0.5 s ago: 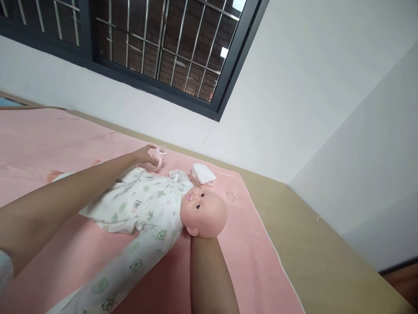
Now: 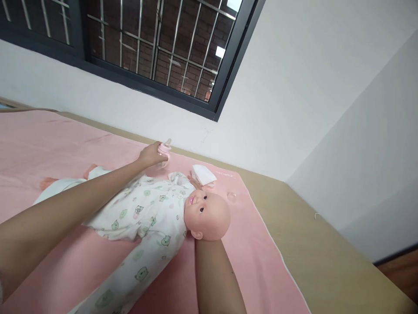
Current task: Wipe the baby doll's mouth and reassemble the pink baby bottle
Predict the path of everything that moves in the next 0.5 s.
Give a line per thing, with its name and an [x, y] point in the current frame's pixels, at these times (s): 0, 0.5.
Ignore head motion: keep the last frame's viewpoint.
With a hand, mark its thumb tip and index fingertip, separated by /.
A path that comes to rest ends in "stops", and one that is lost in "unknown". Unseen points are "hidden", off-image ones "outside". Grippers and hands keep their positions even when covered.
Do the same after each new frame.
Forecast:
left hand: [166, 158]/[164, 148] [172, 163]/[179, 148]

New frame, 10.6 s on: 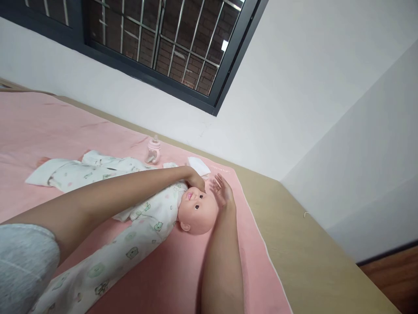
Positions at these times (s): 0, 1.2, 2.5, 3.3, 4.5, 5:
white wipe: [199, 166] [199, 166] [196, 167] [185, 182] [188, 190] [190, 184]
left hand: [203, 198]/[198, 201] [165, 169]/[169, 168] [182, 163]/[180, 164] [180, 174]/[175, 177] [168, 181]/[179, 194] [175, 177]/[181, 187]
right hand: [219, 176]/[218, 174] [207, 178]/[209, 171] [196, 149]/[195, 147] [211, 156]/[210, 156] [210, 180]/[211, 178] [211, 181]/[211, 178]

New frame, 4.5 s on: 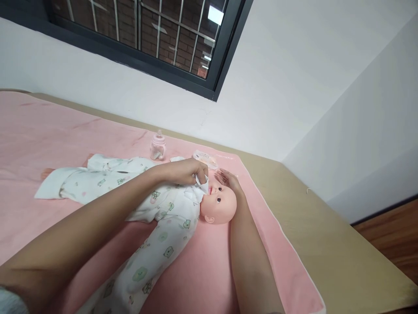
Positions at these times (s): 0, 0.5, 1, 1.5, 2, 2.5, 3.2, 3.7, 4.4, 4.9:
white wipe: [202, 183] [203, 178] [206, 174] [202, 177] [204, 184] [202, 181] [205, 178] [207, 182] stops
left hand: [187, 179]/[200, 191] [192, 174]/[200, 184] [194, 172]/[200, 180] [190, 173]/[196, 182] [191, 179]/[202, 191] [191, 176]/[198, 184] [197, 173]/[199, 178] [197, 178]/[201, 185] [197, 177]/[204, 187] [199, 174]/[208, 183]

